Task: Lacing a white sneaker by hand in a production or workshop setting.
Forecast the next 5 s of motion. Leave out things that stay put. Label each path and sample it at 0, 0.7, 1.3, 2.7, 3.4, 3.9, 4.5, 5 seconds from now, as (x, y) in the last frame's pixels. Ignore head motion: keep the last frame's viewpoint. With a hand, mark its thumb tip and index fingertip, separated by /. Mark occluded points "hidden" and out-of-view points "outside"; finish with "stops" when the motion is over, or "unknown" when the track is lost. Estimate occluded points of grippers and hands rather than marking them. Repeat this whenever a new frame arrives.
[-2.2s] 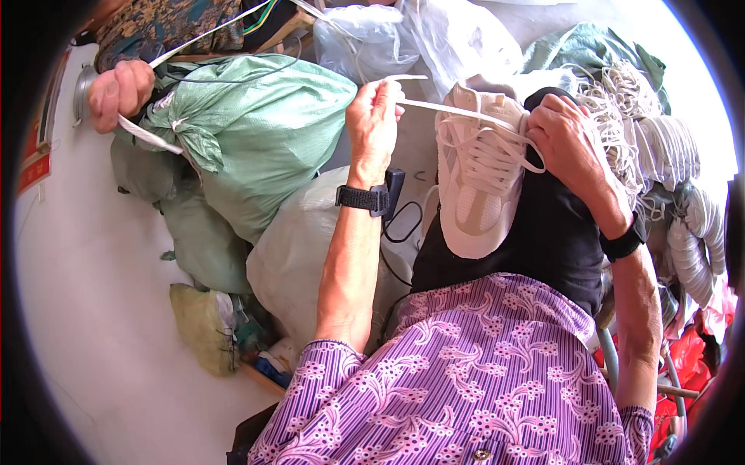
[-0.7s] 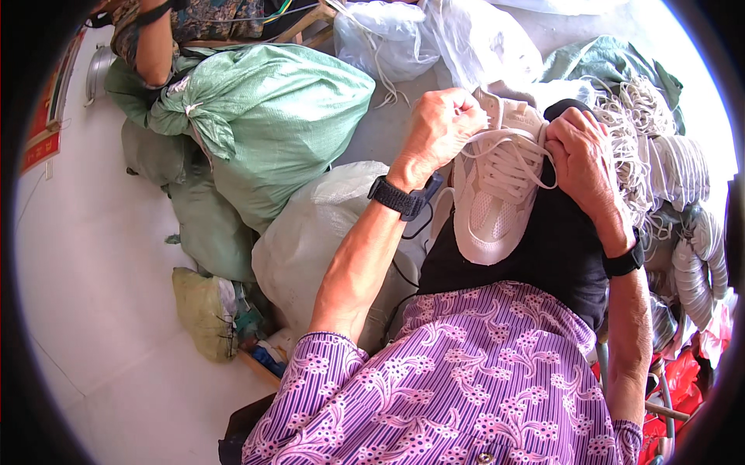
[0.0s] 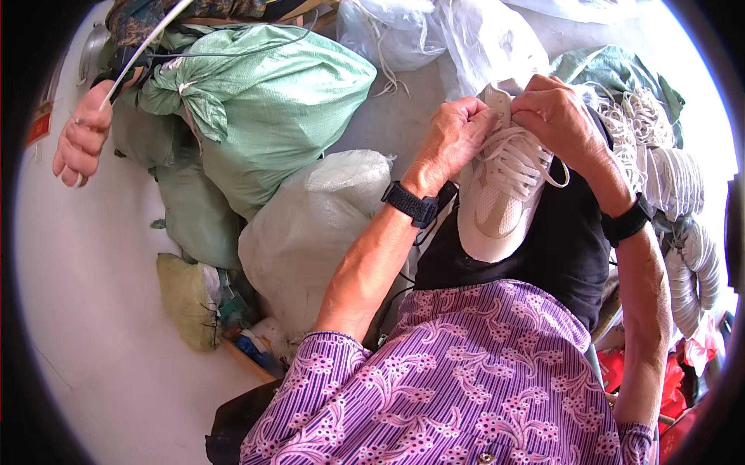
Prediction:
left hand: (498, 113)/(492, 125) (491, 96)/(487, 101) (487, 88)/(483, 90) (540, 143)/(543, 135) (490, 72)/(482, 68) (503, 118)/(486, 120) (486, 111)/(482, 120) (492, 115)/(487, 122)
right hand: (524, 113)/(519, 110) (529, 113)/(527, 110) (577, 130)/(579, 125) (564, 144)/(564, 143) (551, 152)/(552, 149) (581, 170)/(579, 167) (552, 129)/(556, 125) (538, 100)/(539, 99)

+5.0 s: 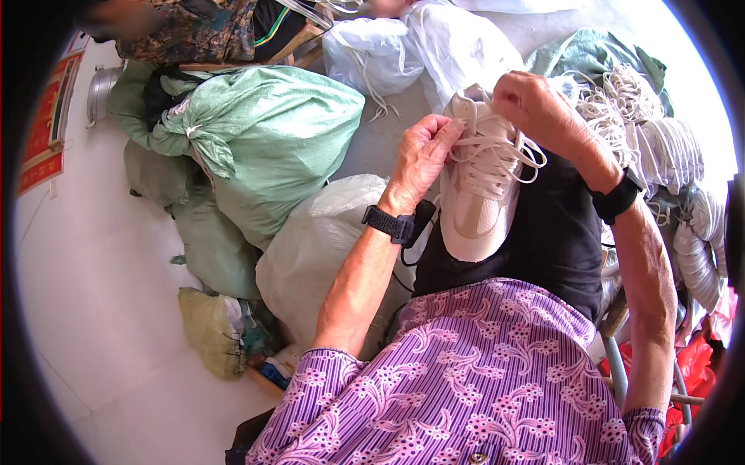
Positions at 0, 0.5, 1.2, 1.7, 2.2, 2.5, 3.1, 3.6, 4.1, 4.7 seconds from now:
white sneaker: (481, 180) (482, 177) (482, 178) (483, 179) (432, 139) (284, 107) (157, 188) (130, 256) (229, 109) hidden
white sneaker: hidden hidden hidden hidden hidden (401, 172) (401, 172) (380, 205) (511, 238) (488, 182)
white shoelace: (494, 156) (492, 154) (489, 152) (500, 153) (406, 122) (225, 103) (54, 267) hidden hidden hidden
left hand: (462, 124)/(462, 131) (459, 120)/(464, 129) (449, 116)/(455, 130) (472, 122)/(445, 117) (374, 89)/(399, 86) (252, 113)/(271, 97) (98, 132)/(155, 56) (70, 187)/(102, 112) (180, 124)/(196, 110) (509, 130)/(481, 87)
right hand: (505, 101)/(507, 99) (533, 93)/(533, 93) (541, 159)/(543, 159) (548, 134)/(549, 129) (580, 126)/(580, 125) (553, 113)/(551, 111) (453, 87)/(430, 50) (431, 173)/(429, 164) (497, 189)/(496, 174) (541, 154)/(545, 130)

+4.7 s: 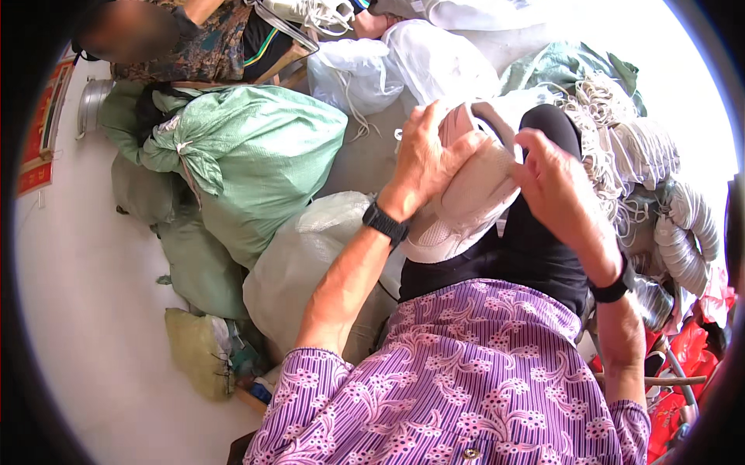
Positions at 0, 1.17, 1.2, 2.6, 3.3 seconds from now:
white sneaker: (466, 192) (467, 201) (467, 200) (437, 187) (464, 181)
white shoelace: hidden hidden hidden (598, 247) (688, 194)
left hand: (485, 141)/(457, 100) (473, 132)/(456, 124) (466, 132)/(453, 125) (440, 109)/(436, 106) (547, 94)/(550, 114)
right hand: (517, 162)/(520, 138) (499, 150)/(494, 140) (497, 150)/(490, 138) (633, 222)/(633, 219) unknown

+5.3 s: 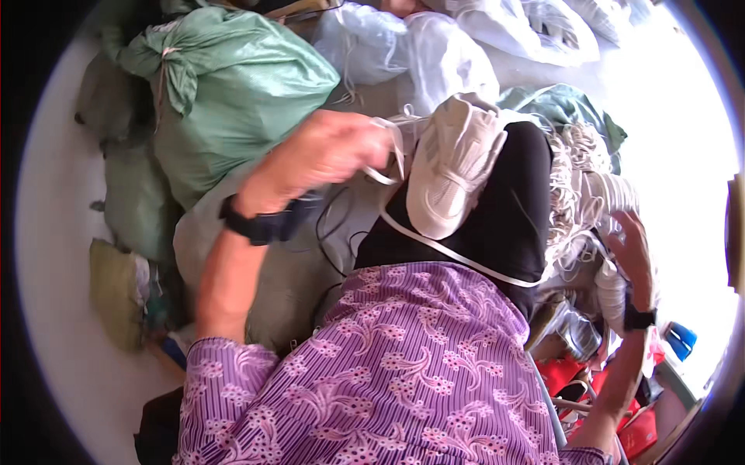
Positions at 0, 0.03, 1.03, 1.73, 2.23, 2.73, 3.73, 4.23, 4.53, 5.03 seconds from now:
white sneaker: (454, 165) (454, 165) (454, 165) (454, 165) (454, 165) (454, 165) (454, 165) (461, 147) (460, 139) (460, 137)
white shoelace: (436, 246) (439, 246) (428, 242) (435, 245) (443, 249) (450, 252) (451, 252) (458, 242) (462, 231) (416, 194)
left hand: (351, 115)/(350, 141) (389, 136)/(382, 163) (417, 187)/(398, 195) (450, 165)/(448, 162) (449, 167)/(450, 159) (449, 169)/(445, 170) (455, 170)/(453, 166) (464, 168)/(469, 159) (463, 155)/(464, 145) (493, 223)/(489, 205)
right hand: (622, 253)/(626, 228) (602, 229)/(603, 203) (473, 189)/(465, 188) (496, 183)/(492, 180) (501, 207)/(499, 200) (496, 209)/(495, 201) (487, 203)/(487, 198) (484, 168)/(485, 168) (482, 156)/(483, 157) (517, 168)/(518, 157)

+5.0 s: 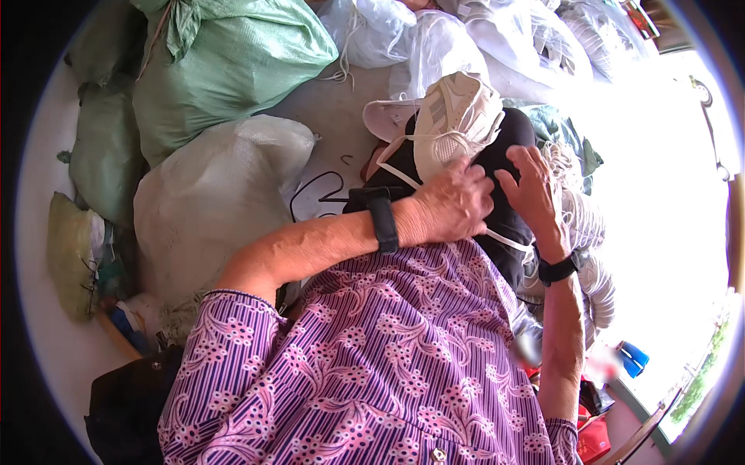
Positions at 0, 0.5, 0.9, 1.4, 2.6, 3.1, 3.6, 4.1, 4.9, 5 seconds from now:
white shoelace: (407, 179) (488, 193) (413, 120) (259, 113) (527, 181) (517, 205) (526, 197) (458, 155) (456, 150) (455, 150)
left hand: (479, 216)/(477, 199) (457, 177)/(461, 183) (133, 59)/(139, 58) (59, 149)/(59, 144) (530, 137)/(527, 150) (535, 172)/(535, 184) (541, 196)/(535, 214) (527, 196)/(526, 222) (514, 191)/(516, 219) (513, 190)/(517, 216)
right hand: (506, 169)/(509, 160) (538, 186)/(541, 184) (622, 258)/(625, 252) (540, 118)/(535, 114) (566, 186)/(546, 189) (543, 191)/(526, 184) (554, 186)/(541, 175) (547, 194)/(531, 184) (536, 187)/(513, 168) (538, 186)/(516, 168)

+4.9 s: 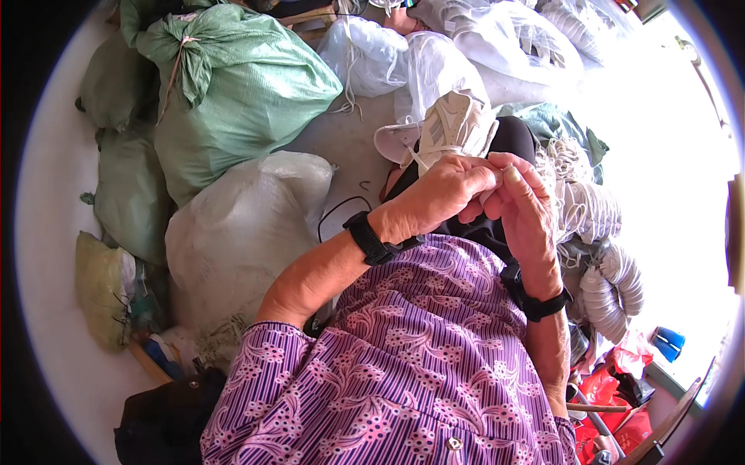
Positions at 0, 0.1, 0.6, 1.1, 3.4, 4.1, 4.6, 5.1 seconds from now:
white sneaker: (455, 137) (455, 137) (455, 137) (441, 148) (455, 147) (470, 146) stops
white shoelace: (440, 151) (439, 151) (437, 149) (558, 118) (417, 138) (451, 151) (477, 169) (469, 167)
left hand: (493, 177)/(500, 200) (493, 176)/(501, 198) (493, 165)/(510, 177) (437, 166)/(432, 168) (213, 100)/(227, 100) (382, 96)/(394, 100) (480, 157)/(482, 156) (465, 160)/(466, 164)
right hand: (512, 170)/(490, 158) (513, 169)/(492, 158) (516, 156)/(492, 148) (549, 235)/(542, 207) (659, 181)/(661, 179) (485, 171)/(489, 174) (486, 169)/(488, 174) (476, 174)/(479, 177)

